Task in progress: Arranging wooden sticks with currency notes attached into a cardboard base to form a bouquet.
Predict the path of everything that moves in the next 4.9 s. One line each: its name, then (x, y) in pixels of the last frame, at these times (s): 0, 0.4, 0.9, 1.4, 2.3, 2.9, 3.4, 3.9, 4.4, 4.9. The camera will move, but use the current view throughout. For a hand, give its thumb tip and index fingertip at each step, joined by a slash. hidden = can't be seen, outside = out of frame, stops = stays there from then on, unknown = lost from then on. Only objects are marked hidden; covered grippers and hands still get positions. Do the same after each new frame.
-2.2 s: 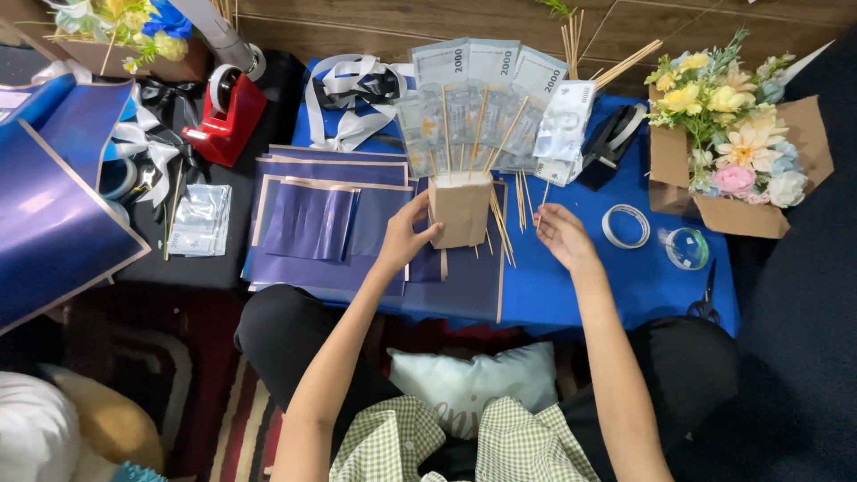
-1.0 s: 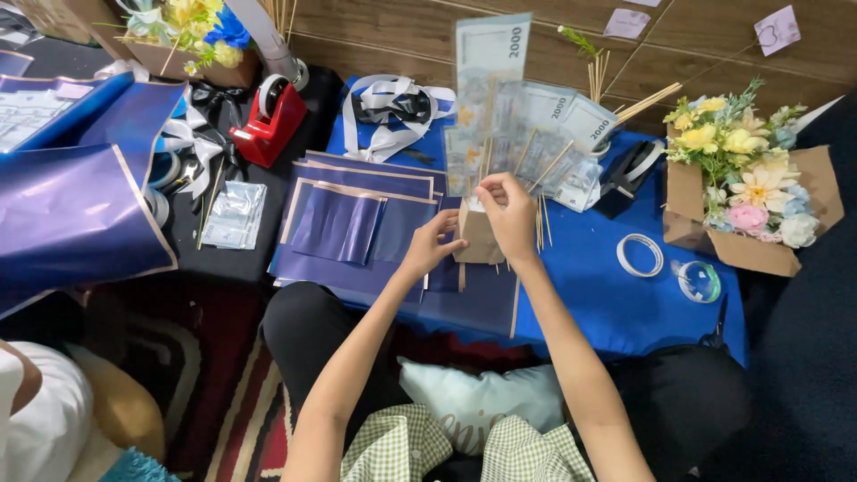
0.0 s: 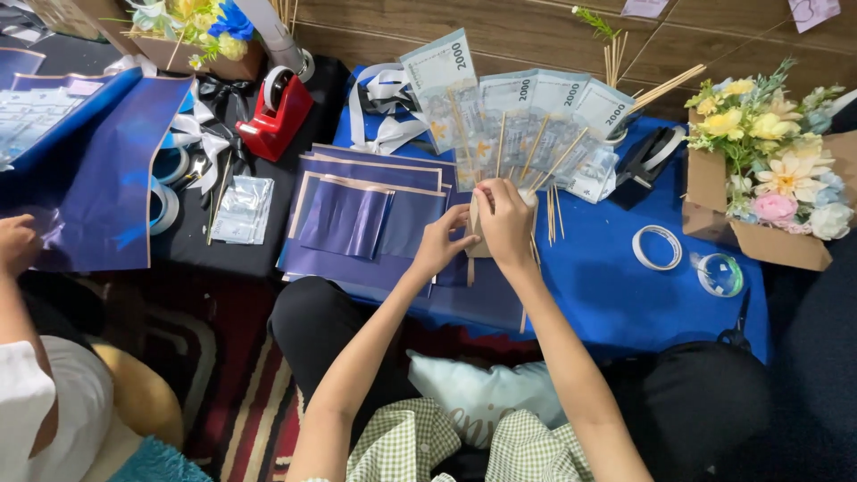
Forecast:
banknote on a wooden stick: (449, 98) (451, 103) (466, 100) (468, 95) (463, 104) (463, 108) (481, 97) (462, 97) (452, 100) (453, 105)

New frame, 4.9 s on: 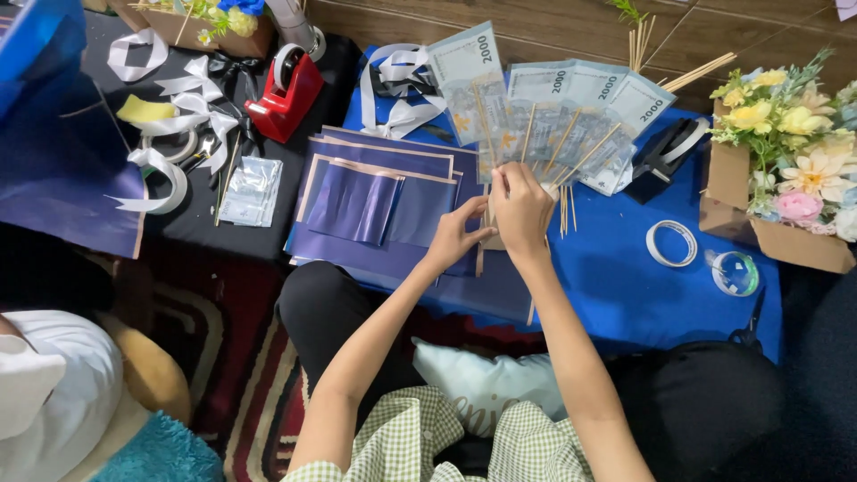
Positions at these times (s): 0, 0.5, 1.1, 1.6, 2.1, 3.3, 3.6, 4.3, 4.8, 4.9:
banknote on a wooden stick: (473, 90) (480, 94) (480, 103) (476, 107) (483, 110) (480, 116) stops
right hand: (495, 170)/(501, 179) (500, 174)/(502, 187) (500, 181)/(505, 187) stops

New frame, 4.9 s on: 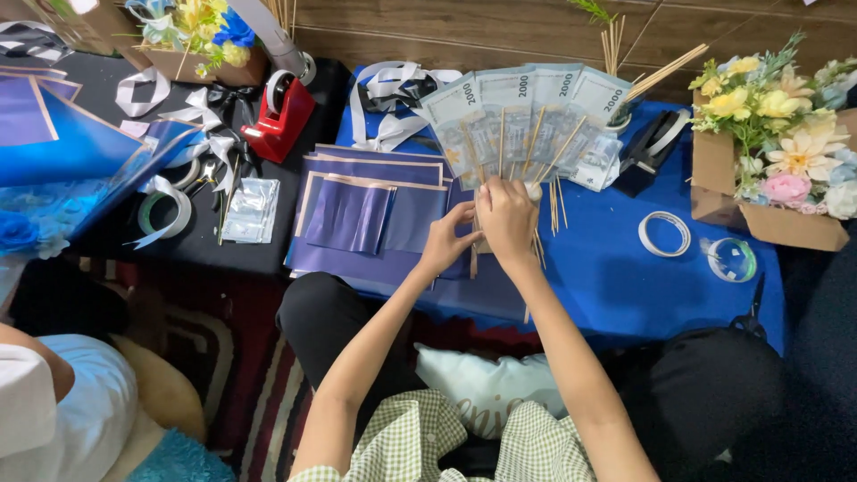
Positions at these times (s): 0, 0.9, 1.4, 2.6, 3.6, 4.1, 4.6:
cardboard bouquet base: (482, 228) (485, 229) (489, 227) (491, 224) (490, 223) (491, 224) (508, 219)
right hand: (484, 188)/(491, 194) (481, 190)/(488, 192) (498, 189)/(503, 185) (500, 187)/(500, 182) (501, 186)/(504, 178) (500, 186)/(503, 183) (516, 219)/(515, 212)

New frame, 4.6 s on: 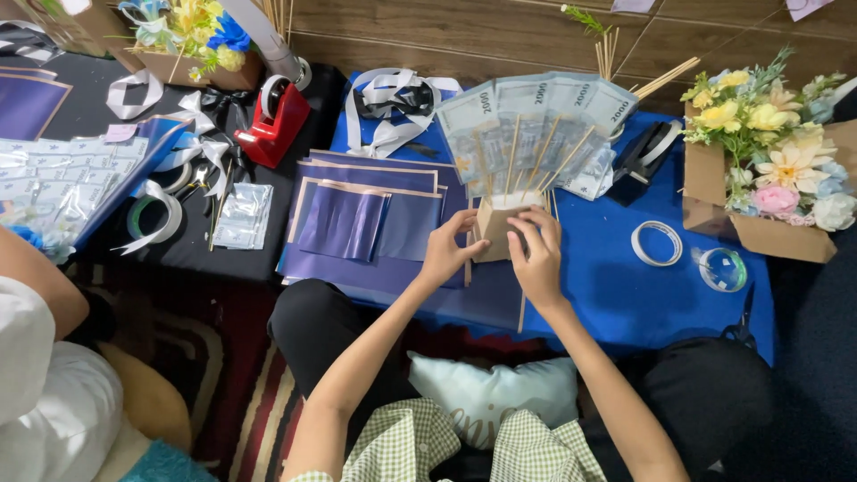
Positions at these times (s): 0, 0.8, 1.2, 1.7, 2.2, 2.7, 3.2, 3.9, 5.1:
cardboard bouquet base: (502, 228) (518, 245) (513, 252) (507, 243) (484, 243) (490, 245) (479, 233) (474, 227) (495, 243)
banknote on a wooden stick: (473, 134) (641, 131) (630, 145) (635, 169) (488, 124) (448, 121) (418, 119) (420, 104) (465, 134)
banknote on a wooden stick: hidden hidden hidden hidden (593, 169) (593, 169) (593, 169) (587, 173) (719, 173)
left hand: (490, 242)/(481, 211) (505, 263)/(512, 233) (503, 262)/(491, 212) (497, 250)/(494, 210) (484, 245)/(480, 208) (465, 232)/(467, 208) (472, 224)/(455, 197) (467, 224)/(450, 190) (489, 249)/(479, 208)
right hand: (510, 228)/(509, 221) (541, 239)/(538, 214) (542, 243)/(531, 223) (518, 249)/(539, 219) (505, 257)/(504, 233) (503, 257)/(533, 217) (540, 236)/(540, 221) (558, 216)/(559, 216) (571, 214)/(575, 213)

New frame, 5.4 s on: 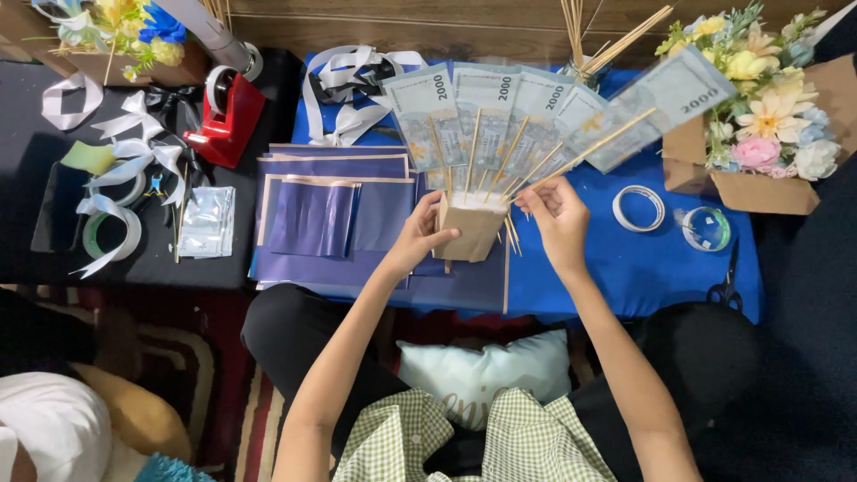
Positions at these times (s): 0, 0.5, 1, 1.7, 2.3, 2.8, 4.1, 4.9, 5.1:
cardboard bouquet base: (470, 228) (472, 229) (472, 230) (473, 230) (472, 231) (471, 230) (470, 230) (451, 207) (449, 207)
banknote on a wooden stick: (427, 118) (425, 122) (424, 121) (425, 121) (426, 121) (424, 119) (423, 118) (377, 113) (435, 127)
banknote on a wooden stick: (645, 112) (626, 101) (624, 111) (646, 119) (634, 127) (617, 133) (612, 130) (550, 66) (567, 70)
left hand: (463, 235)/(449, 192) (464, 238)/(452, 194) (465, 237)/(452, 194) (466, 238)/(454, 195) (467, 237)/(454, 194) (467, 235)/(454, 191) (464, 238)/(452, 192) (450, 217)/(423, 178) (457, 223)/(436, 186)
right hand: (526, 190)/(529, 191) (521, 192)/(524, 194) (518, 195)/(519, 197) (526, 194)/(526, 196) (522, 201)/(522, 203) (511, 207)/(510, 208) (515, 200)/(513, 204) (491, 212)/(490, 192) (475, 224)/(488, 184)

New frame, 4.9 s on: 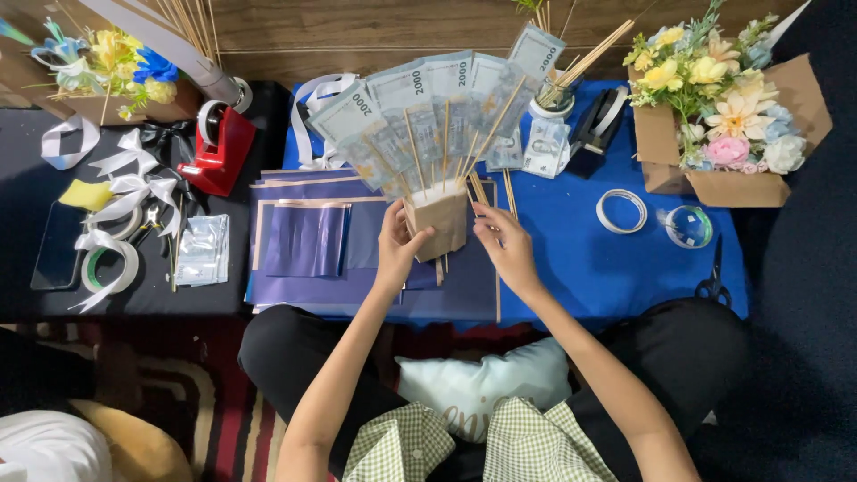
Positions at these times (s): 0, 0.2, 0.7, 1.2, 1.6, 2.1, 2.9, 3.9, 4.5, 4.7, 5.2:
cardboard bouquet base: (438, 221) (436, 221) (471, 224) (474, 226) (473, 227) (465, 218) (460, 232) (459, 230) (461, 225) (463, 225) (462, 232)
banknote on a wooden stick: (362, 137) (417, 146) (608, 180) (611, 141) (613, 144) (613, 162) (372, 142) (399, 156) (403, 131) (410, 124) (431, 115)
banknote on a wooden stick: (520, 83) (535, 86) (504, 75) (473, 60) (473, 61) (462, 43) (528, 80) (587, 140) (592, 119) (601, 122) (604, 105)
left hand: (437, 231)/(409, 195) (444, 236)/(421, 202) (465, 249)/(470, 222) (461, 252)/(447, 204) (459, 252)/(445, 204) (456, 246)/(458, 214) (437, 241)/(433, 204) (451, 237)/(434, 199) (449, 227)/(431, 187) (448, 222)/(431, 184) (447, 225)/(436, 188)
right hand: (476, 223)/(475, 205) (461, 237)/(473, 197) (485, 233)/(476, 217) (505, 225)/(499, 195) (505, 224)/(498, 194) (484, 224)/(495, 189) (489, 220)/(493, 198) (494, 207)/(497, 207) (502, 194)/(502, 195) (504, 192)/(504, 193) (514, 191)/(514, 191)

